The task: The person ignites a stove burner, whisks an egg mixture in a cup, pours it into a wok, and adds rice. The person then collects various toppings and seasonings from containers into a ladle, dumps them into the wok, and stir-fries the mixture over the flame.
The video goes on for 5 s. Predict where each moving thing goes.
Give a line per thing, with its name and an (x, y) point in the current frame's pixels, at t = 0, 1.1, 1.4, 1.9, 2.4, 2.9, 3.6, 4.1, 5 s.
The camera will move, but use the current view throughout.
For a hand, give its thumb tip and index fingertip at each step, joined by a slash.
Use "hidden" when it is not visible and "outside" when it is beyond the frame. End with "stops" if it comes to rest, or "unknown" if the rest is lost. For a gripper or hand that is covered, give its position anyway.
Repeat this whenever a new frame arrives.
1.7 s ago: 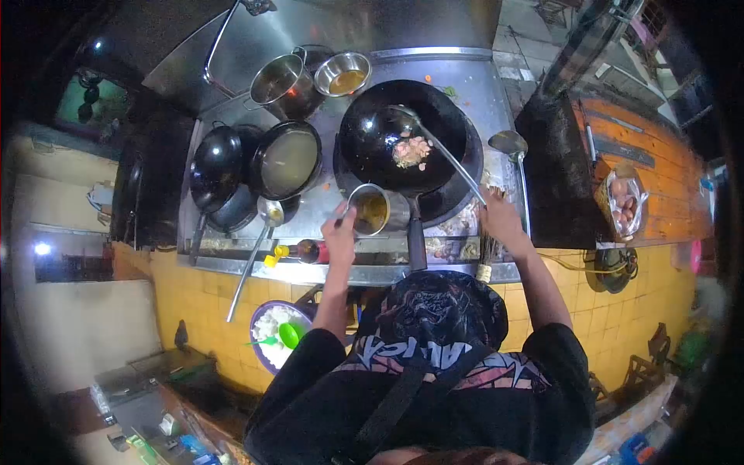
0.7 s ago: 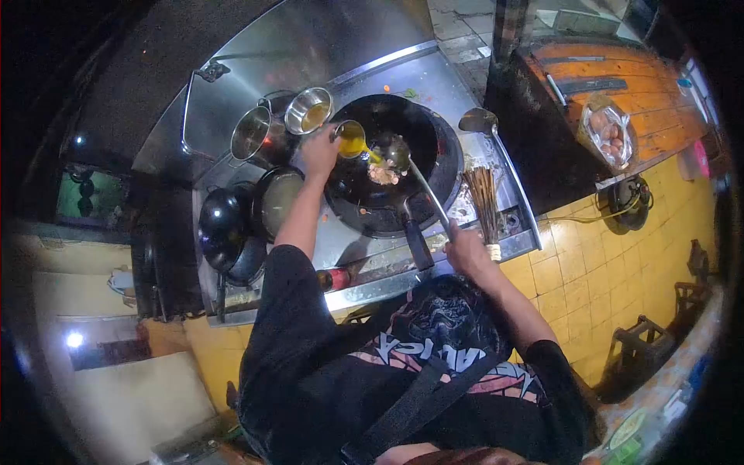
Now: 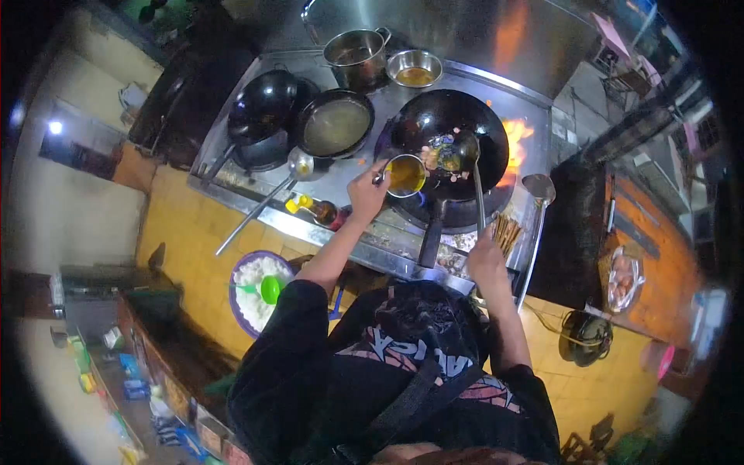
steel mug: (403, 176) (390, 240) stops
long steel ladle: (477, 184) hidden hidden hidden hidden hidden hidden (451, 250) (429, 202)
handful of chopped cabbage: hidden hidden hidden hidden outside outside outside (507, 225) (407, 171)
left hand: (388, 173)/(384, 163) (351, 325)/(342, 319) (347, 433)/(344, 433) (404, 459)/(408, 463) (405, 462)/(412, 455) (404, 447)/(408, 439) (396, 377)/(394, 376) (341, 356)/(343, 354) (281, 293)/(268, 287)
right hand: (476, 248)/(485, 236) (427, 251)/(432, 232) (276, 329)/(273, 310) outside outside outside outside (534, 246)/(537, 223) (484, 256)/(489, 234)

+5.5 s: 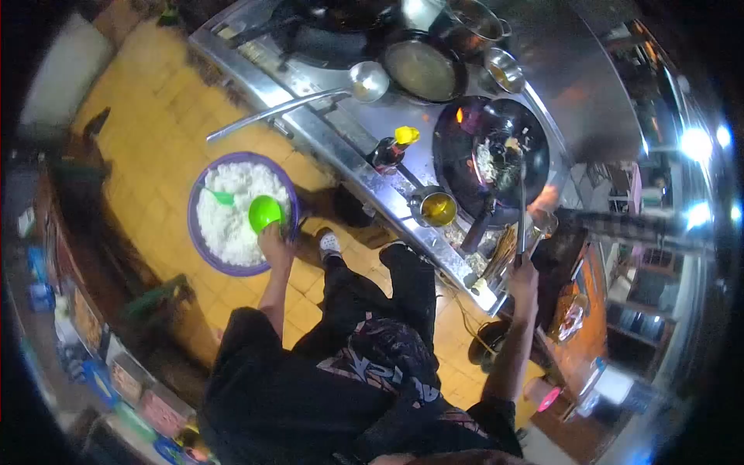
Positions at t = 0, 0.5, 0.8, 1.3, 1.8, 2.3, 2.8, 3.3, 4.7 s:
long steel ladle: (521, 192) (511, 180) stops
small green plastic bowl: (266, 214) (328, 224) (291, 222) (212, 218) (238, 206) (223, 213) (237, 207) (242, 193) (261, 198)
left hand: (285, 231)/(282, 221) (336, 254)/(330, 245) (278, 266)/(258, 262) (241, 267)/(230, 279) (238, 266)/(230, 279) (242, 263)/(232, 275) (242, 259)/(238, 273) (223, 236)/(205, 233) (227, 219)/(219, 215)
right hand: (516, 264)/(520, 259) (383, 238)/(387, 216) (294, 225)/(278, 207) (211, 222)/(193, 225) (230, 207)/(213, 214) (204, 218)/(196, 227) (227, 218)/(209, 219) (233, 211)/(212, 197) (258, 219)/(248, 198)

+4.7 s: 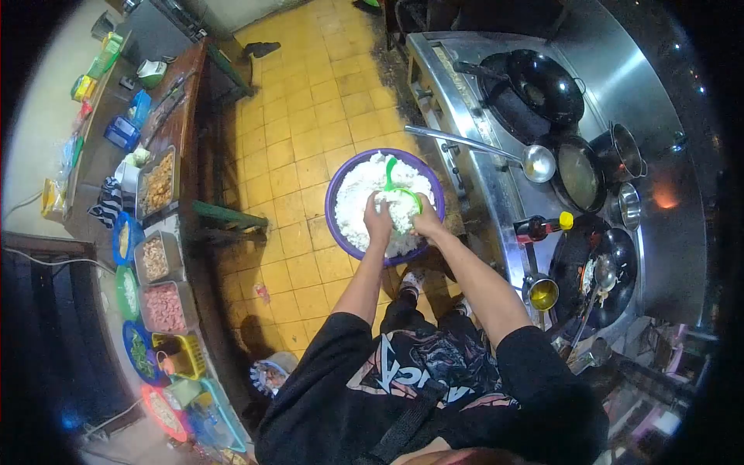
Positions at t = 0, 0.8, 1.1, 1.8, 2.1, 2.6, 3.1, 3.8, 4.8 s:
long steel ladle: (588, 312) (588, 312) (588, 312) (585, 312) (594, 319) (581, 304) (592, 320) (600, 295) (580, 332)
black wok with handle: (604, 279) (604, 279) (604, 279) (604, 279) (604, 279) (604, 279) (604, 279) (606, 277) (611, 311)
small green plastic bowl: (401, 205) (597, 254) (575, 291) (377, 216) (377, 216) (395, 224) stops
left hand: (385, 200)/(377, 192) (357, 209)/(363, 209) (355, 212)/(362, 214) (344, 217)/(340, 208) (360, 229)/(357, 223) (403, 223)/(400, 219) (554, 322)/(564, 319) (556, 333)/(548, 326) (579, 368)/(574, 369)
right hand: (413, 217)/(413, 195) (613, 277)/(615, 270) (598, 307)/(611, 293) (566, 342)/(570, 342) (576, 362)/(584, 361) (575, 352)/(575, 354) (571, 369)/(569, 371) (585, 340)/(582, 346) (577, 405)/(587, 391)

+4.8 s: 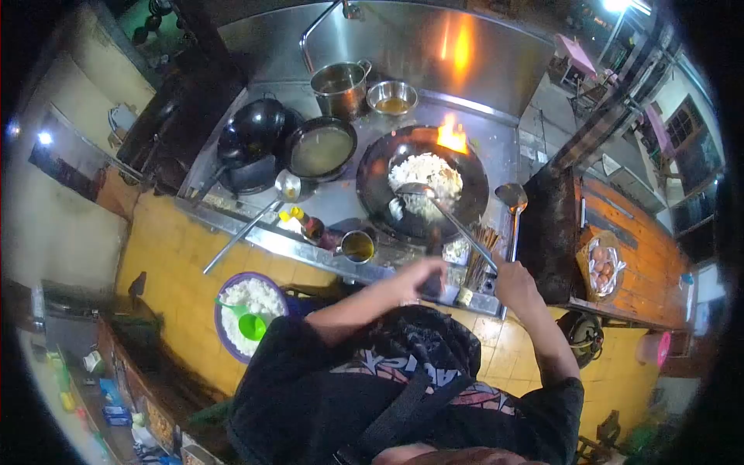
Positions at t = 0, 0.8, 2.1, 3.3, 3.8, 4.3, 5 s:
long steel ladle: (453, 221) (452, 182) (459, 177) (454, 182) (440, 172) (428, 200) (468, 189)
black wok with handle: (423, 188) (428, 163) (427, 161) (427, 161) (427, 161) (419, 180) (421, 179)
left hand: (445, 262)/(440, 270) (414, 246)/(413, 251) (295, 275)/(284, 263) (379, 259)/(375, 250) (427, 247)/(425, 251) (445, 234)/(443, 241) (431, 273)/(426, 281)
right hand: (504, 276)/(499, 254) (467, 239)/(474, 239) (478, 242)/(490, 229) (473, 245)/(484, 241) (458, 226)/(467, 229) (501, 261)/(499, 241) (516, 263)/(515, 237)

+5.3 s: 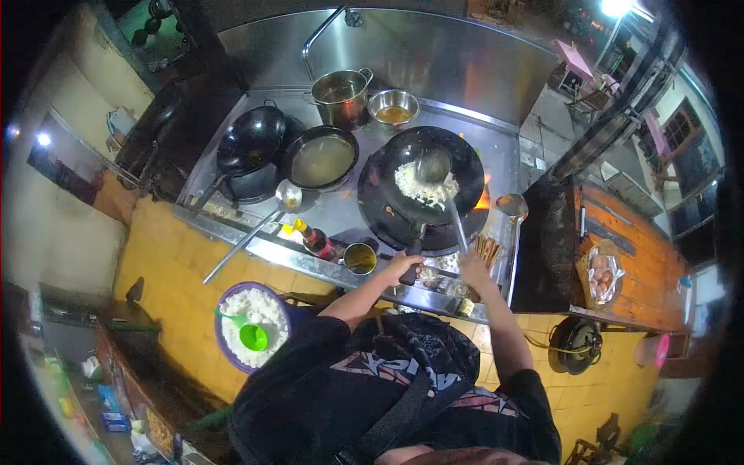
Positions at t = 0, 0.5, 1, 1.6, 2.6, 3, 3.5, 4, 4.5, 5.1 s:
long steel ladle: (450, 203) (461, 190) (462, 205) (456, 203) (473, 214) (441, 200) (447, 222) (453, 234) (459, 195) (462, 193)
black wok with handle: (430, 176) (429, 175) (426, 175) (428, 175) (425, 199) (429, 176) (425, 196) (425, 197) (429, 177) (428, 173)
left hand: (424, 259)/(421, 260) (423, 260)/(421, 261) (424, 259)/(421, 260) (427, 254)/(425, 257) (439, 285)/(439, 292) (424, 257)/(422, 258) (447, 244)/(443, 254) (435, 265)/(431, 276) (424, 258)/(421, 258) (424, 256)/(422, 257)
right hand: (461, 259)/(467, 253) (467, 244)/(478, 239) (478, 264)/(485, 265) (469, 245)/(478, 248) (512, 276)/(511, 251) (455, 248)/(461, 246) (501, 267)/(502, 250) (501, 284)/(497, 266) (471, 263)/(476, 253) (470, 243)/(477, 243)

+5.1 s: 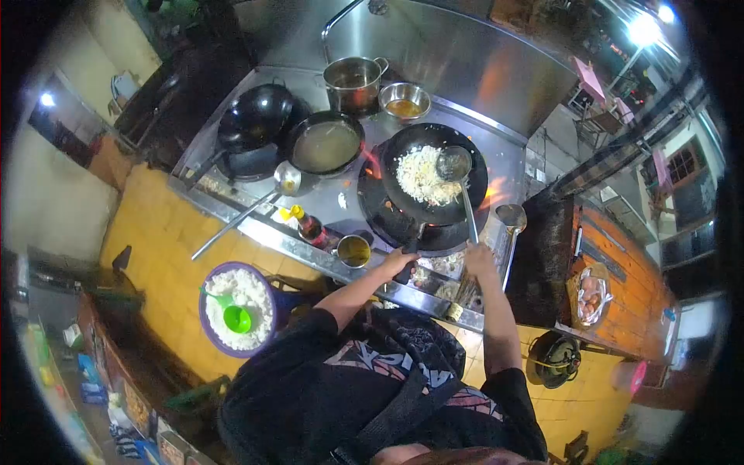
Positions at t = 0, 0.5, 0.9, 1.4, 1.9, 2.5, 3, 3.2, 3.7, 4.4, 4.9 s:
long steel ladle: (465, 198) (448, 209) (451, 197) (447, 205) (442, 213) (445, 231) (458, 228) (480, 220) (461, 205) (443, 202) (432, 206)
black wok with handle: (434, 173) (432, 172) (431, 173) (432, 173) (423, 188) (426, 197) (428, 196) (431, 196) (436, 174) stops
left hand: (420, 257)/(417, 258) (421, 256)/(419, 257) (421, 256)/(417, 256) (421, 256)/(418, 256) (429, 255)/(427, 259) (435, 278)/(433, 287) (424, 270)/(422, 279) (421, 280)/(418, 290) (415, 254)/(411, 255) (418, 256)/(414, 254) (421, 257)/(418, 256)
right hand: (466, 249)/(474, 250) (459, 267)/(468, 265) (466, 267)/(472, 263) (462, 264)/(470, 255) (467, 261)/(474, 251) (493, 293)/(487, 270) (491, 282)/(491, 269) (507, 293)/(511, 265) (468, 266)/(477, 244) (443, 257)/(451, 246) (437, 252)/(444, 255)

